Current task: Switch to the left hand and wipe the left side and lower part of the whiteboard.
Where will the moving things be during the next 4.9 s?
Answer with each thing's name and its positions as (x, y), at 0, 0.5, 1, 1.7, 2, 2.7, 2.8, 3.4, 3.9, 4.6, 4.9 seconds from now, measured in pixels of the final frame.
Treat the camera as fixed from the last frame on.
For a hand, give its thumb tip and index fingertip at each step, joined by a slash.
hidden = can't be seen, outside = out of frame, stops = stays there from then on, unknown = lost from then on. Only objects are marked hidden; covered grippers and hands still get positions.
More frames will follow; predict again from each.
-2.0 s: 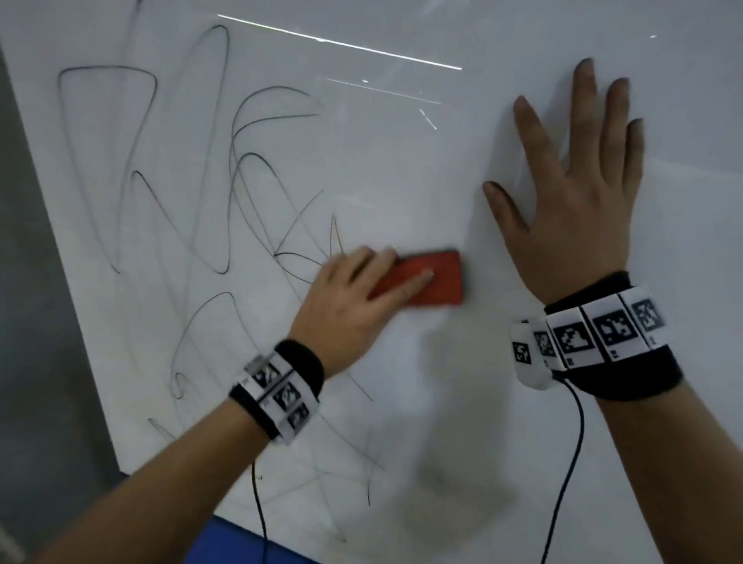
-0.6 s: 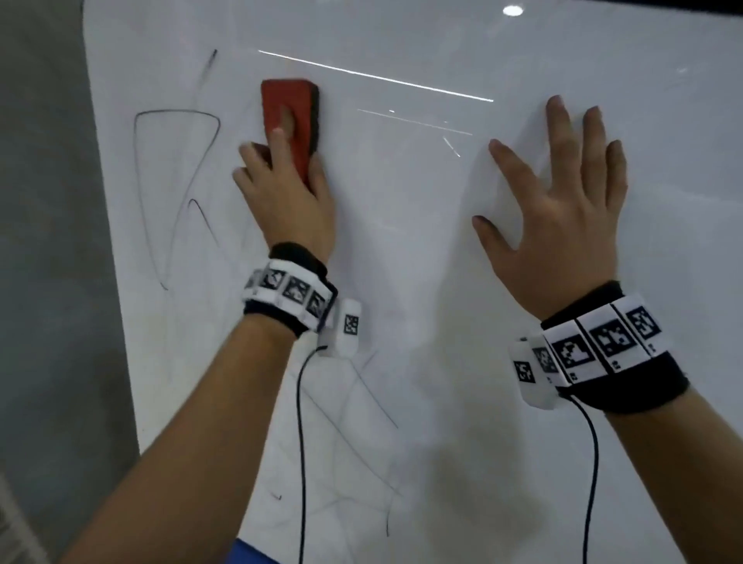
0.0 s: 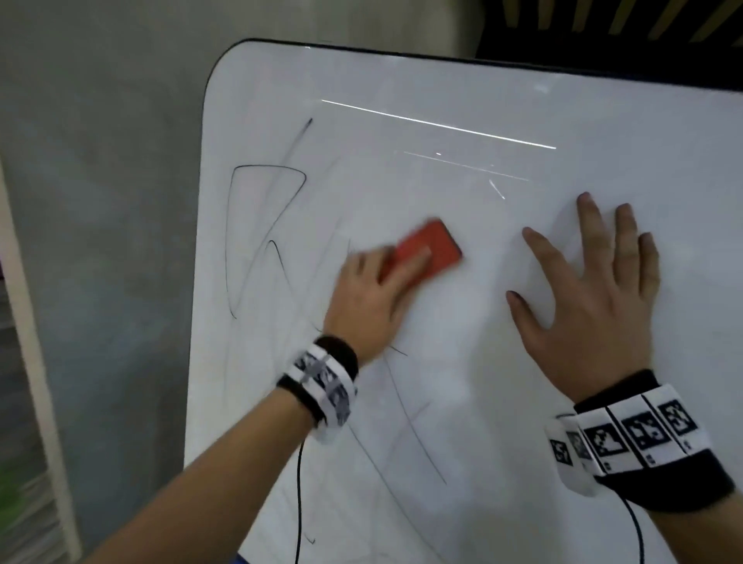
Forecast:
red board eraser: (420, 254) (219, 107) (337, 184) (319, 230) (208, 206) (333, 232) (280, 205) (305, 268) (400, 364) (308, 319) (197, 297)
left hand: (412, 286)/(416, 252) (232, 129)/(212, 110) (335, 212)/(327, 179) (317, 257)/(312, 224) (220, 220)/(194, 198) (332, 267)/(329, 235) (286, 237)/(274, 207) (305, 299)/(299, 268) (379, 375)/(388, 352) (300, 349)/(302, 321) (209, 314)/(190, 291)
right hand: (521, 287)/(541, 231) (459, 265)/(470, 208) (454, 265)/(469, 208) (449, 264)/(465, 207) (421, 282)/(434, 227) (488, 295)/(460, 244) (483, 296)/(460, 247) (461, 295)/(463, 246) (477, 296)/(459, 251) (484, 298)/(457, 259) (478, 298)/(461, 257)

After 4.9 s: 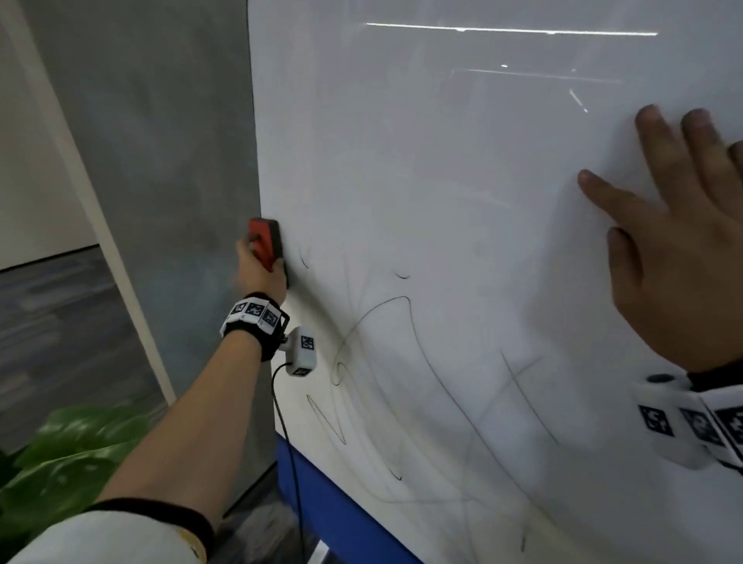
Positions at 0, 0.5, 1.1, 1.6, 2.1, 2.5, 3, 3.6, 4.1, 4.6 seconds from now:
red board eraser: (266, 247) (389, 269) (463, 315) (560, 418) (346, 260) (471, 371) (283, 305) (321, 299) (503, 472) (524, 447)
left hand: (280, 263)/(258, 241) (386, 296)/(378, 259) (465, 348)/(456, 318) (558, 453)/(559, 425) (364, 278)/(339, 262) (471, 400)/(461, 375) (297, 313)/(284, 306) (337, 318)/(320, 305) (505, 493)/(501, 472) (523, 471)/(511, 450)
right hand: (630, 222)/(605, 167) (563, 252)/(576, 182) (593, 289)/(583, 238) (682, 331)/(693, 270) (676, 348)/(685, 285) (545, 328)/(535, 277) (511, 316)/(503, 269) (502, 319)/(496, 269) (546, 358)/(519, 321) (646, 421)/(615, 382)

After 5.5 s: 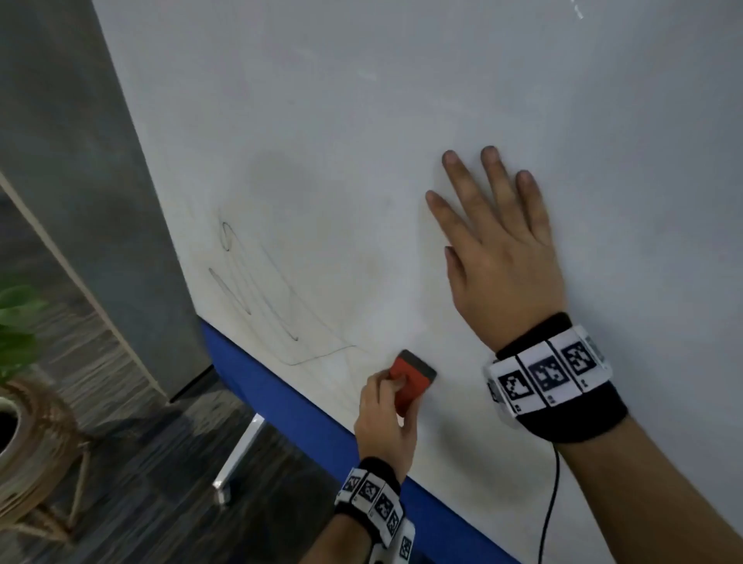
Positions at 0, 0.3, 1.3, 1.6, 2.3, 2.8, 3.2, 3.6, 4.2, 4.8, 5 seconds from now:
red board eraser: (407, 381) (328, 292) (256, 237) (235, 232) (255, 261) (214, 293) (267, 277) (211, 272) (282, 282) (282, 307) (325, 325)
left hand: (419, 401)/(408, 383) (334, 314)/(322, 300) (261, 257)/(248, 241) (246, 252)/(230, 238) (270, 280)/(256, 267) (220, 295)/(209, 295) (274, 292)/(261, 279) (221, 275)/(208, 275) (285, 300)/(272, 288) (292, 311)/(275, 304) (335, 340)/(319, 325)
right hand: (465, 238)/(442, 185) (440, 228)/(427, 187) (327, 214)/(305, 183) (332, 217)/(305, 187) (331, 231)/(309, 202) (327, 230)/(308, 204) (323, 232)/(304, 203) (327, 234)/(308, 207) (327, 233)/(307, 205) (335, 248)/(306, 210) (341, 258)/(320, 230)

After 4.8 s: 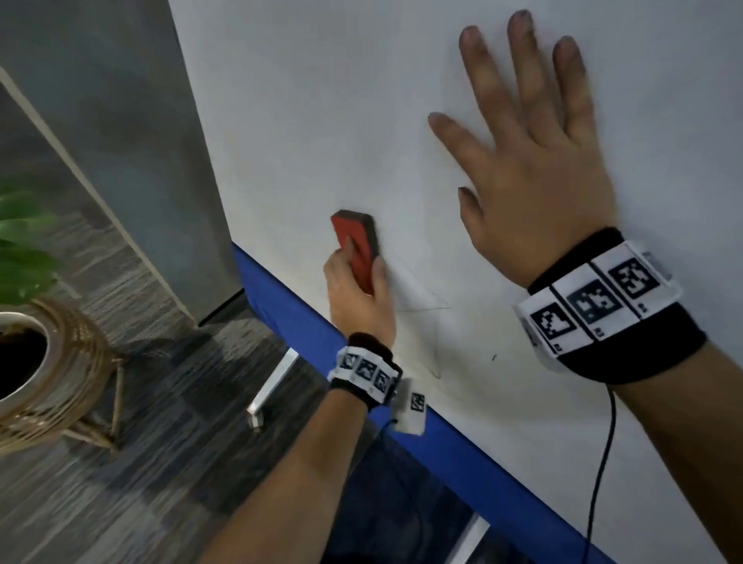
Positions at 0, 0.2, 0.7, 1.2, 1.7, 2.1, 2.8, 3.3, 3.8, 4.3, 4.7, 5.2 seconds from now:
red board eraser: (358, 249) (416, 278) (483, 356) (457, 322) (574, 143) (328, 170) (338, 271) (426, 358) (335, 267) (425, 333) (356, 284) (479, 409)
left hand: (370, 255)/(347, 244) (428, 298)/(408, 277) (486, 367)/(471, 348) (475, 335)/(459, 319) (536, 194)/(551, 154) (349, 180)/(327, 165) (353, 282)/(336, 274) (435, 368)/(424, 360) (348, 278)/(331, 267) (429, 352)/(423, 340) (368, 293)/(349, 287) (493, 423)/(483, 413)
right hand: (480, 172)/(448, 104) (493, 190)/(464, 141) (557, 319)/(524, 284) (620, 346)/(603, 298) (628, 341)/(602, 312) (572, 338)/(546, 310) (518, 323)/(496, 297) (517, 333)/(499, 307) (541, 348)/(512, 325) (574, 350)/(531, 315) (577, 366)/(530, 326) (578, 404)/(551, 358)

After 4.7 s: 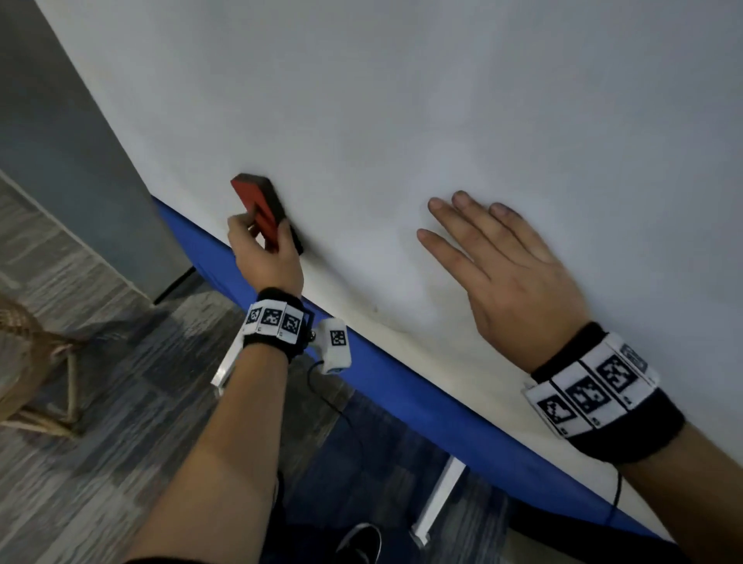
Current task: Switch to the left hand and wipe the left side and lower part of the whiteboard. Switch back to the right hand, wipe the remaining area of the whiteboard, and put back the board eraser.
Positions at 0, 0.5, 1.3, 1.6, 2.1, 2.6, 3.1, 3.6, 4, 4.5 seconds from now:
red board eraser: (265, 212) (417, 337) (494, 359) (360, 265) hidden outside outside hidden hidden hidden
left hand: (281, 220)/(258, 216) (434, 350)/(420, 339) (500, 384)/(487, 365) (384, 280)/(360, 272) unknown
right hand: (492, 256)/(434, 213) (498, 301)/(459, 248) (576, 361)/(562, 299) (596, 355)/(588, 289) outside outside outside unknown

